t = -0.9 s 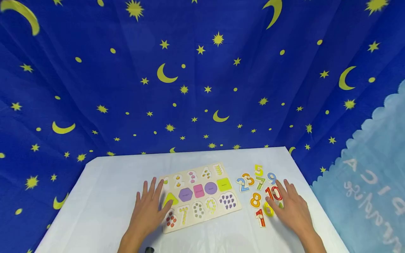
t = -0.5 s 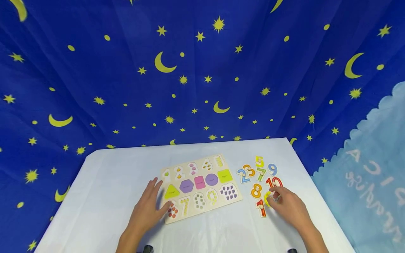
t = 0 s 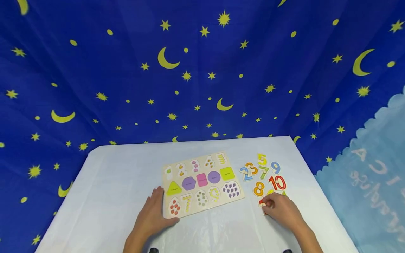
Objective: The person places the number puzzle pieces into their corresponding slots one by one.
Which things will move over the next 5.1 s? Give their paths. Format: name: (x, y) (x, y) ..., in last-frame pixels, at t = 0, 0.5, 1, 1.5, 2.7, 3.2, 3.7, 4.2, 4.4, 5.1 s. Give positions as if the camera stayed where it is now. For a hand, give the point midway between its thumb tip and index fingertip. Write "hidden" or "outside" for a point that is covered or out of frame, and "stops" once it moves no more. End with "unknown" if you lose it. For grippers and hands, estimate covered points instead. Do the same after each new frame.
red number 1 puzzle piece: (263, 204) (262, 203) (256, 196) (245, 190) (228, 184) (221, 183) (216, 179) (207, 176) (204, 176) (195, 174)
right hand: (261, 207) (261, 205) (256, 197) (244, 192) (228, 185) (221, 183) (215, 180) (207, 177) (204, 176) (195, 174)

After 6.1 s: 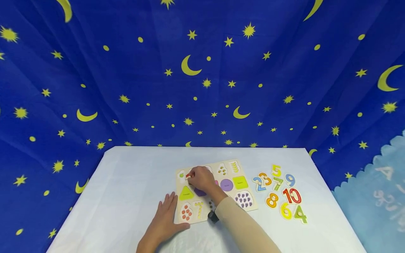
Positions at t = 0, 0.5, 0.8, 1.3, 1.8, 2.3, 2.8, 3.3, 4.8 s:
red number 1 puzzle piece: (189, 179) (182, 176) stops
right hand: (189, 179) (182, 177) (181, 177) (181, 177) (193, 179) (213, 177) (232, 176) (251, 175) (256, 183)

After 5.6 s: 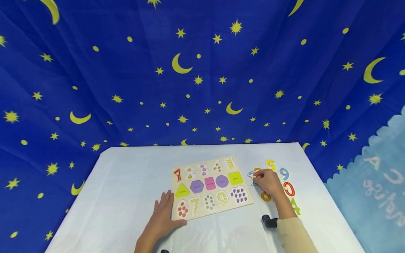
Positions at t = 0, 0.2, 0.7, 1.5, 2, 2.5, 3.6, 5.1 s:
blue number 2 puzzle piece: (252, 178) (253, 178) (250, 177) (244, 177) (237, 176) (230, 175) (211, 173) (191, 173)
right hand: (253, 179) (253, 178) (250, 177) (243, 176) (237, 176) (230, 175) (211, 173) (190, 173)

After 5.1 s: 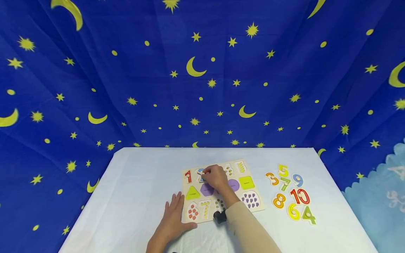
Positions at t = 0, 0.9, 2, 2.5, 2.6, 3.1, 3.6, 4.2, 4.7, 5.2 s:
right hand: (201, 175) (199, 176) (210, 177) (225, 176) (228, 177) (242, 179) (252, 177) (266, 177) (272, 177) (273, 177)

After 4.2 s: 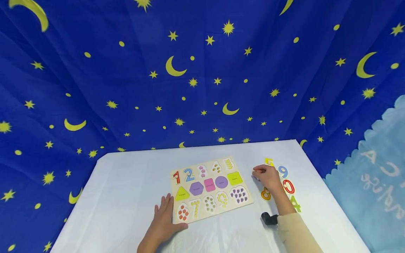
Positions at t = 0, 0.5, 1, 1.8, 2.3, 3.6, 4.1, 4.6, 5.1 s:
orange number 3 puzzle piece: (257, 173) (258, 172) (258, 172) (256, 172) (246, 172) (226, 170) (219, 170) (212, 169) (205, 170)
right hand: (253, 171) (258, 171) (259, 172) (256, 171) (247, 171) (227, 169) (220, 169) (212, 168) (205, 169)

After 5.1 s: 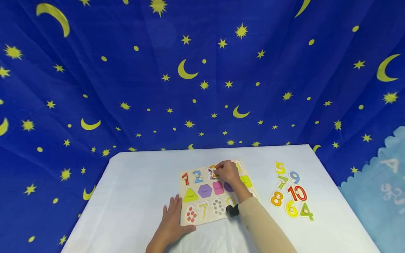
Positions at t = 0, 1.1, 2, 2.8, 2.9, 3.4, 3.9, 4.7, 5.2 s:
right hand: (214, 171) (211, 173) (222, 174) (261, 183) (264, 185) (284, 192) (286, 197) (277, 199) (276, 197)

